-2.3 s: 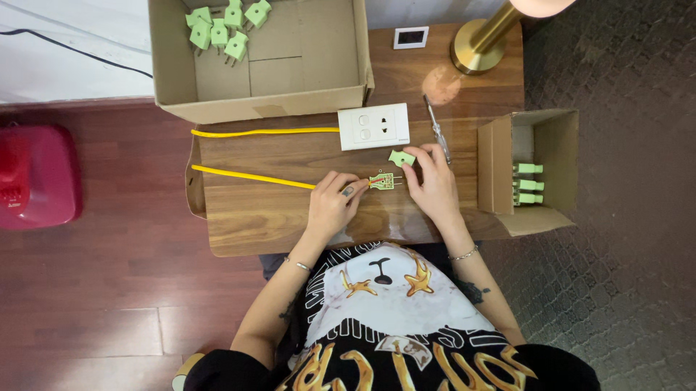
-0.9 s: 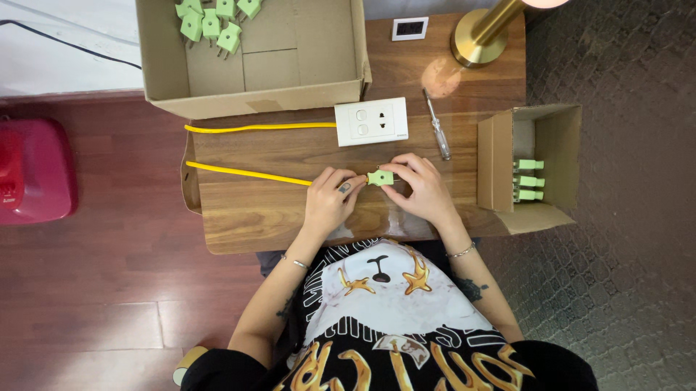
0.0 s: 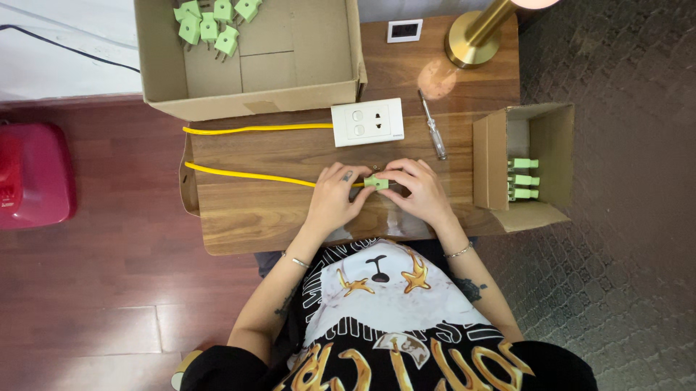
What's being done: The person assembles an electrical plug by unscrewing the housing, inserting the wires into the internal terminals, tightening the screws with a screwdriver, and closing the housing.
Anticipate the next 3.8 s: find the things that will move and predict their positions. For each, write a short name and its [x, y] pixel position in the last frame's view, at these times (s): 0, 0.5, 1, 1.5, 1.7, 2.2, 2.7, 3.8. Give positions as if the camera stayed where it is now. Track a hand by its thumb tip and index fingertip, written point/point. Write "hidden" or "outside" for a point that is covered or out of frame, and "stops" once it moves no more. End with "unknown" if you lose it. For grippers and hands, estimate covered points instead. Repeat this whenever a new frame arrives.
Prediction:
left hand: [370, 189]/[370, 173] [373, 193]/[373, 181] [373, 180]/[369, 185] [371, 187]/[372, 188] [371, 187]/[371, 188] [372, 181]/[372, 179] [362, 173]/[371, 172] [361, 168]/[361, 167]

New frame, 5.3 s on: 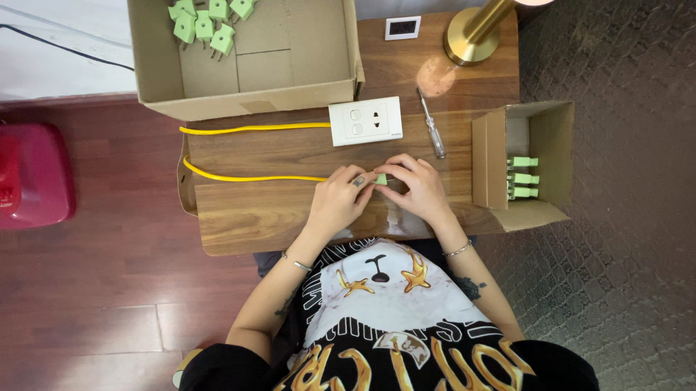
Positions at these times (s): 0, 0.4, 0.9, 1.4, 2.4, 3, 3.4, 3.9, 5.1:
green two-pin plug body: [381, 179] [379, 179] [381, 180] [382, 179] [378, 180] [370, 164] [366, 153] stops
left hand: [371, 187]/[373, 180] [369, 189]/[370, 187] [370, 188]/[370, 184] [371, 185]/[369, 185] [365, 187]/[373, 180] [367, 177]/[366, 164] [363, 165]/[364, 157] stops
right hand: [377, 186]/[377, 172] [377, 186]/[377, 173] [378, 186]/[377, 173] [378, 187]/[378, 173] [382, 190]/[380, 171] [393, 166]/[388, 157] [384, 167]/[382, 164] [615, 284]/[625, 290] [391, 189]/[386, 183]

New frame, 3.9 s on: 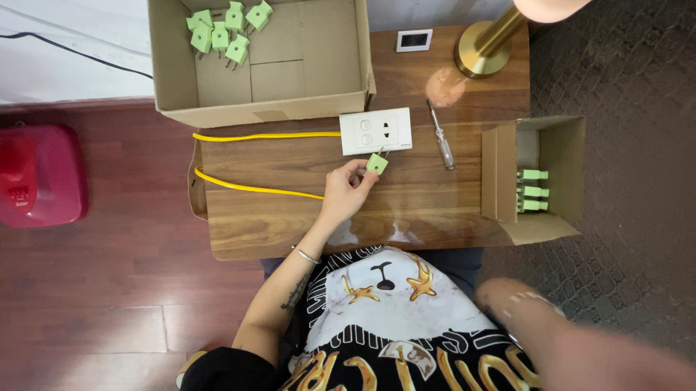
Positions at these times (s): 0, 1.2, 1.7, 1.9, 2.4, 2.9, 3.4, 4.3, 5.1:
clear-handled screwdriver: [440, 135] [440, 135] [440, 135] [440, 135] [440, 135] [440, 135] [440, 135] [440, 136] [409, 190]
right hand: [623, 306]/[634, 313] [399, 201]/[394, 195] [385, 182]/[385, 178] [386, 181]/[386, 179] [389, 176]/[389, 178] [382, 173]/[389, 174] [380, 174]/[391, 171] [441, 151]/[453, 151] [417, 198]/[419, 193]

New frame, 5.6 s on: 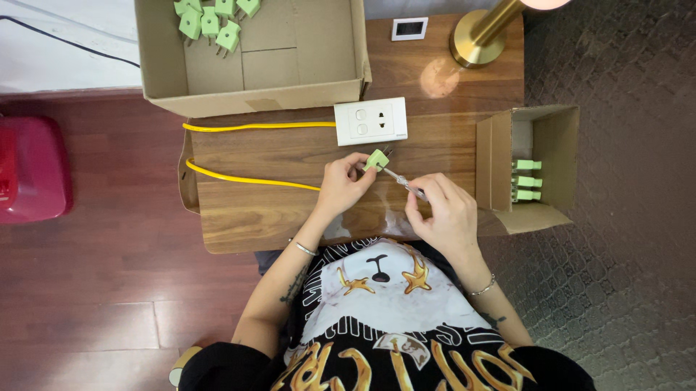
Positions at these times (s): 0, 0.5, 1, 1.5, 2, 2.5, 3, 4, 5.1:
right hand: [412, 193]/[410, 188] [413, 194]/[410, 187] [410, 187]/[410, 172] [415, 183]/[413, 172] [411, 185]/[412, 176] [408, 186]/[408, 176] stops

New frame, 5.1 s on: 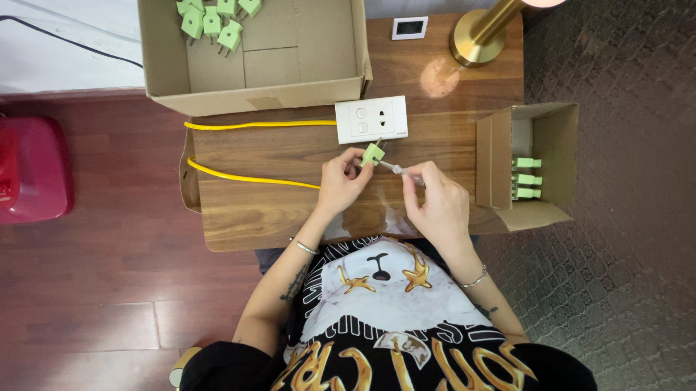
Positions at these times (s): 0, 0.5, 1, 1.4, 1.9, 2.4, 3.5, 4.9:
clear-handled screwdriver: [400, 171] [401, 171] [398, 168] [395, 168] [402, 169] [406, 172] [410, 174] [438, 122]
right hand: [406, 180]/[410, 177] [403, 180]/[409, 173] [400, 180]/[407, 176] [393, 177]/[408, 180] [400, 175]/[419, 181] [405, 186]/[409, 179] [416, 181]/[422, 177] [389, 169]/[385, 160]

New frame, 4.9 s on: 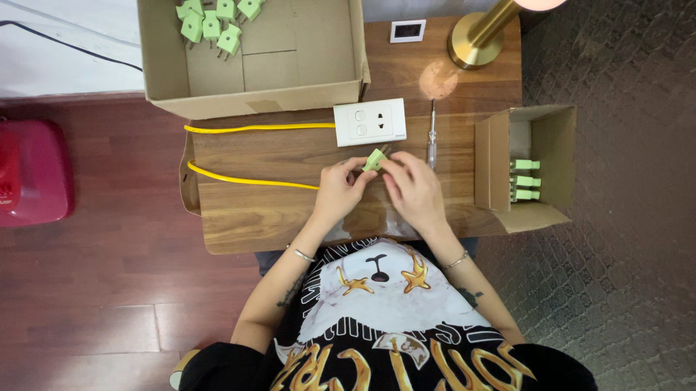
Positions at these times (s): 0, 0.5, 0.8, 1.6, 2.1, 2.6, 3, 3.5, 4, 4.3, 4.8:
green two-pin plug body: [375, 161] [374, 151] [391, 120] [386, 117] stops
yellow cable: [252, 181] [256, 170] [288, 150] [287, 138] stops
left hand: [373, 173]/[373, 163] [368, 170]/[369, 156] [364, 169]/[368, 162] [368, 139]/[351, 115] [368, 137]/[354, 112] [367, 136]/[359, 113] [366, 138]/[359, 115] [368, 139]/[360, 117] [362, 131]/[357, 118] [360, 126]/[346, 128] [360, 124]/[343, 137]
right hand: [388, 172]/[383, 163] [379, 150]/[372, 143] [383, 124]/[388, 112] [376, 124]/[386, 109] stops

